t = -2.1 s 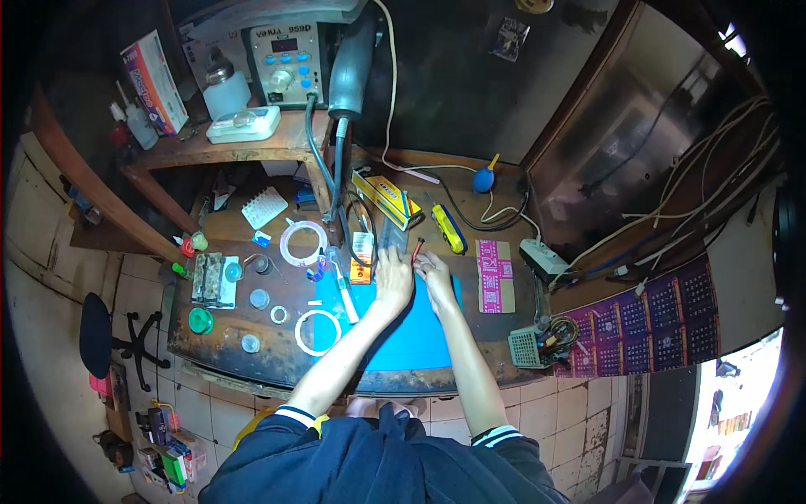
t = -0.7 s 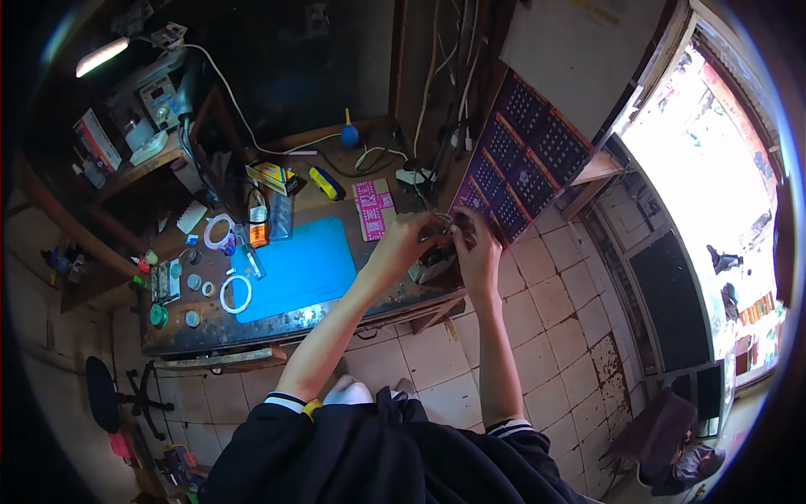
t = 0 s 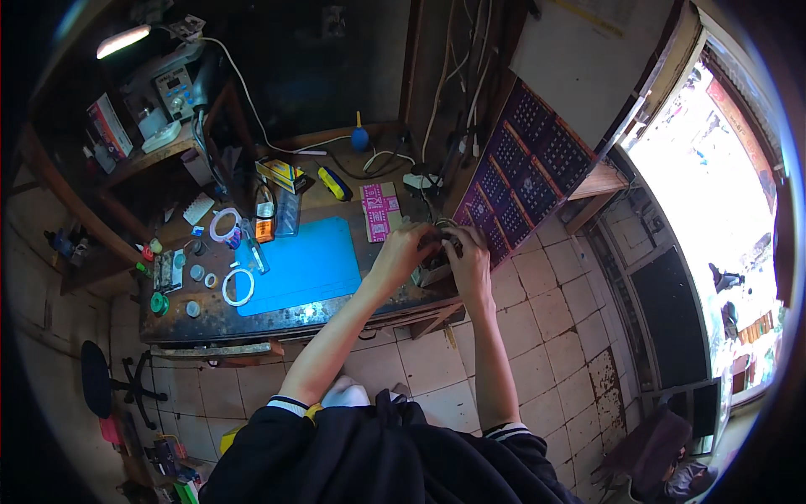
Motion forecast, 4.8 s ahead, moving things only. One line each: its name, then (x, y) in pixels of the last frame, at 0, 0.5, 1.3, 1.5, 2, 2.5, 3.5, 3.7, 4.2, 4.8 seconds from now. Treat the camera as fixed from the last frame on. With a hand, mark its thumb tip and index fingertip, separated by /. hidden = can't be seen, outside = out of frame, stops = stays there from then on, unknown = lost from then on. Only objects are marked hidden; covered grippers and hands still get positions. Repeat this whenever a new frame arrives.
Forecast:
pale green tool basket: (432, 267) (432, 267) (435, 258) (425, 246) (368, 220) (367, 217) (376, 212) (374, 211) (374, 213) (399, 213)
pink patterned cardboard box: (382, 212) (382, 212) (382, 212) (382, 212) (382, 212) (382, 212) (417, 232) (414, 222) (426, 230) (438, 241)
left hand: (434, 246)/(435, 234) (402, 257)/(392, 243) (416, 266)/(402, 239) (404, 258)/(385, 229) (362, 236)/(343, 207) (369, 248)/(345, 198) (379, 239)/(360, 195) (379, 237)/(358, 194) (378, 238)/(357, 195) (403, 240)/(379, 194)
right hand: (449, 241)/(449, 227) (448, 284)/(466, 261) (420, 276)/(461, 254) (406, 269)/(447, 242) (356, 245)/(397, 220) (400, 243)/(415, 225) (438, 239)/(443, 225) (423, 238)/(433, 219) (439, 246)/(444, 230) (443, 262)/(451, 240)

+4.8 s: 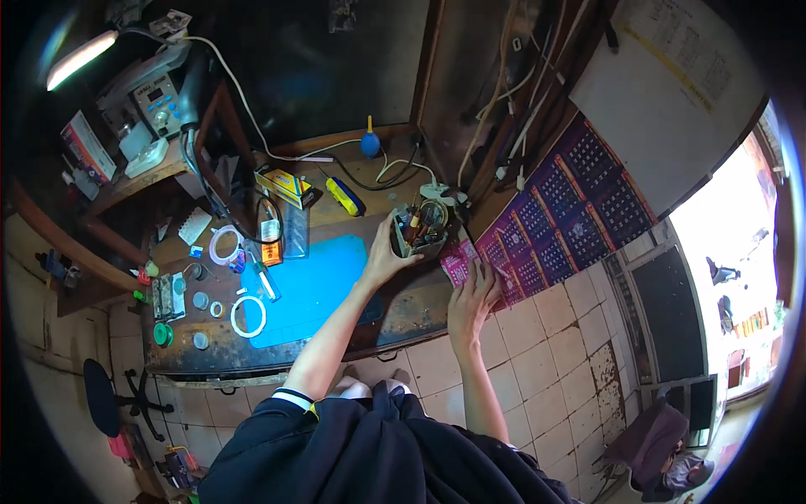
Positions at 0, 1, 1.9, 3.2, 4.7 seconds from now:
yellow and blue case: (345, 197) (345, 197) (361, 201) stops
long yellow box: (286, 186) (286, 186) (286, 186) (294, 186) (390, 263)
left hand: (421, 259)/(393, 209) (337, 224)/(329, 211) (356, 218)/(355, 202) (306, 203)/(287, 194) (384, 275)/(373, 250)
right hand: (465, 284)/(474, 262) (351, 222)/(363, 199) (361, 218)/(375, 203) (308, 217)/(321, 197) (393, 292)/(403, 274)

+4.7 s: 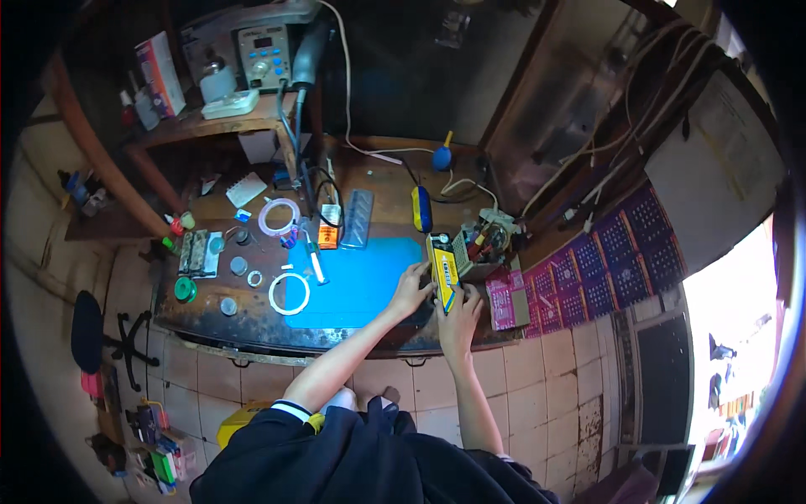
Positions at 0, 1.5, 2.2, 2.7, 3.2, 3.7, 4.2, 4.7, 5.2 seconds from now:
flat translucent plastic case: (358, 218) (363, 222) (356, 200) stops
orange and white packet: (329, 226) (329, 226) (336, 222) (340, 244) (381, 234) (371, 224) (375, 234) stops
slim pale-handled tool: (331, 170) (331, 170) (331, 170) (331, 170) (331, 170) (331, 170) (331, 170) (331, 170) (348, 170)
left hand: (432, 283)/(427, 258) (351, 254)/(348, 242) (343, 240)/(321, 218) (348, 254)/(324, 245) (369, 250)/(358, 239) (345, 230)/(340, 225) (319, 239)/(307, 239) (368, 187)/(361, 166) (337, 187)/(324, 177)
right hand: (442, 301)/(456, 286) (381, 247)/(389, 226) (357, 230)/(356, 220) (355, 239)/(357, 234) (387, 228)/(394, 216) (362, 233)/(362, 217) (339, 236)/(335, 229) (383, 186)/(377, 177) (344, 191)/(342, 183)

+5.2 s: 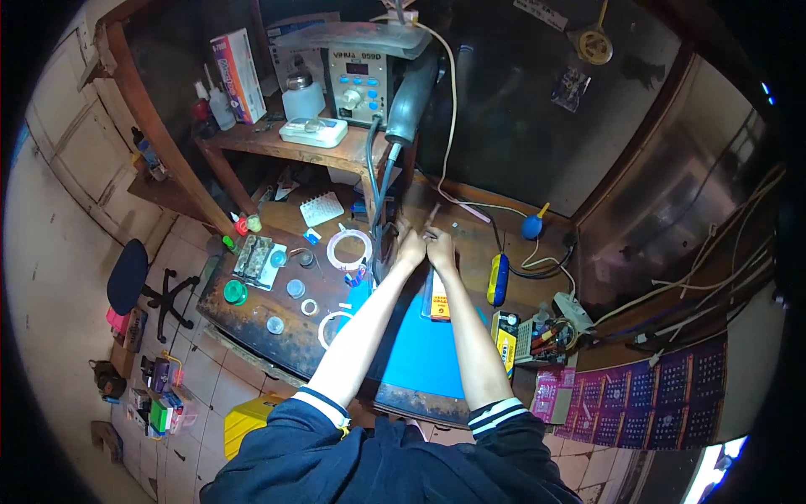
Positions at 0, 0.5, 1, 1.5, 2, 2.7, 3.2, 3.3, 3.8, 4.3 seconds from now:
flat translucent plastic case: (428, 295) (428, 295) (428, 295) (428, 295) (428, 295) (428, 295) (428, 295) (428, 295) (436, 267) (426, 231)
orange and white packet: (441, 299) (441, 299) (441, 299) (441, 299) (441, 299) (441, 299) (441, 299) (441, 299) (440, 279) (430, 241)
slim pale-handled tool: (432, 218) (445, 220) (422, 218) (437, 227) (494, 254) (491, 262) (491, 260) (491, 259) (489, 271) (489, 271)
thin dark metal tool: (403, 227) (405, 224) (418, 227) (430, 230) (479, 251) (484, 261) hidden hidden hidden hidden
left hand: (416, 231)/(405, 216) (416, 241)/(411, 240) (417, 236)/(412, 237) (437, 245)/(435, 251) (471, 276)/(468, 277) (482, 280)/(477, 276) (467, 269)/(470, 253) (447, 268)/(448, 250) (436, 292)/(430, 274) (427, 250)/(422, 237)
right hand: (423, 236)/(423, 226) (422, 238)/(427, 232) (425, 237)/(429, 229) (437, 237)/(435, 244) (485, 269)/(489, 264) (491, 275)/(506, 270) (484, 279)/(504, 266) (471, 281)/(492, 268) (437, 289)/(448, 273) (427, 250)/(433, 241)

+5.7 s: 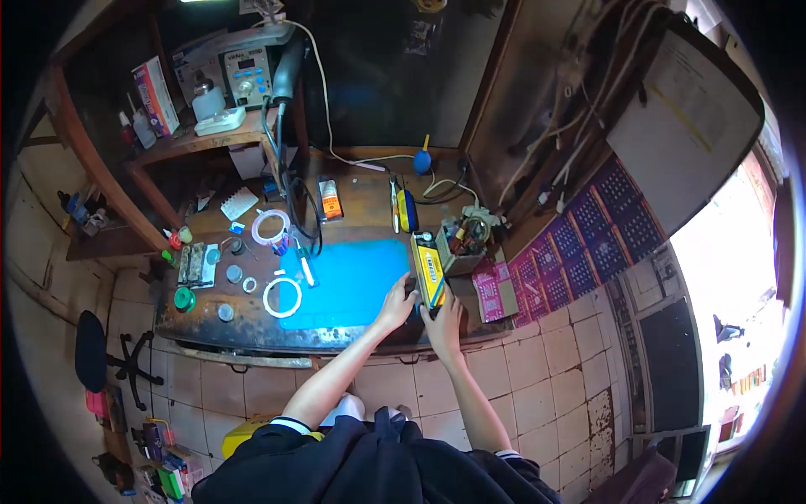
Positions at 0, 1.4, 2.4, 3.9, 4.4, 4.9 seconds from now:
long yellow box: (429, 271) (360, 201) (352, 195) stops
left hand: (416, 291)/(409, 271) (347, 212)/(324, 202) (339, 201)/(318, 197) (389, 304)/(385, 281) (306, 281)/(297, 266) (322, 270)/(309, 252)
right hand: (424, 308)/(448, 285) (357, 230)/(368, 211) (358, 227)/(358, 206) (418, 313)/(431, 294) (326, 282)/(331, 265) (328, 278)/(333, 260)

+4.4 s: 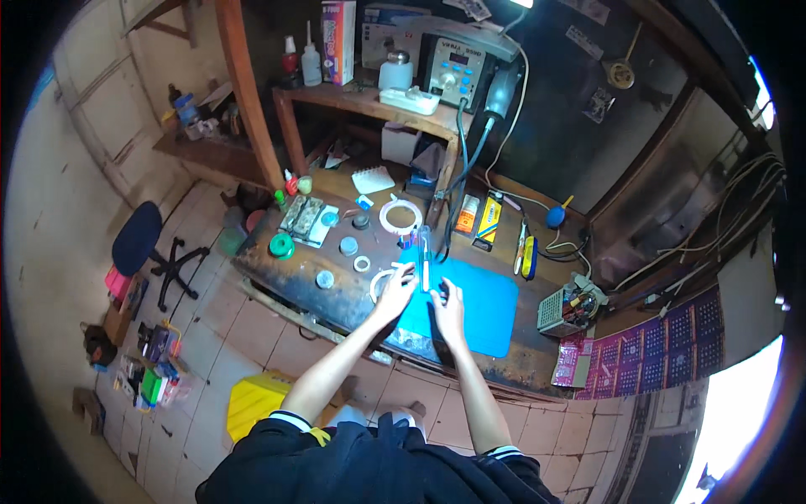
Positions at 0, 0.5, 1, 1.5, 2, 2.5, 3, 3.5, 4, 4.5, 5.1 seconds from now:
clear plastic tube case: (426, 262) (431, 257) (430, 260) (495, 235) (485, 214) (481, 217) (480, 219) (480, 219) (480, 219) (480, 219) hidden
small purple bottle: (407, 239) (407, 239) (407, 239) (407, 239) (407, 239) (407, 239) (407, 239) (407, 239) (415, 242) (364, 143) (381, 98)
left hand: (416, 283)/(412, 265) (433, 279)/(427, 257) (429, 295)/(423, 263) (471, 266)/(476, 248) (469, 244)/(468, 226) (476, 246)/(473, 229) (471, 269)/(475, 250) (377, 266)/(384, 255) (410, 254)/(413, 242) (354, 163)/(355, 144) (374, 109)/(375, 91)
right hand: (434, 292)/(445, 279) (434, 288)/(446, 273) (420, 300)/(437, 282) (472, 266)/(486, 257) (469, 232)/(480, 234) (478, 238)/(484, 235) (483, 261)/(483, 255) (429, 280)/(430, 271) (416, 256)/(418, 244) (370, 166)/(370, 151) (391, 109)/(393, 92)

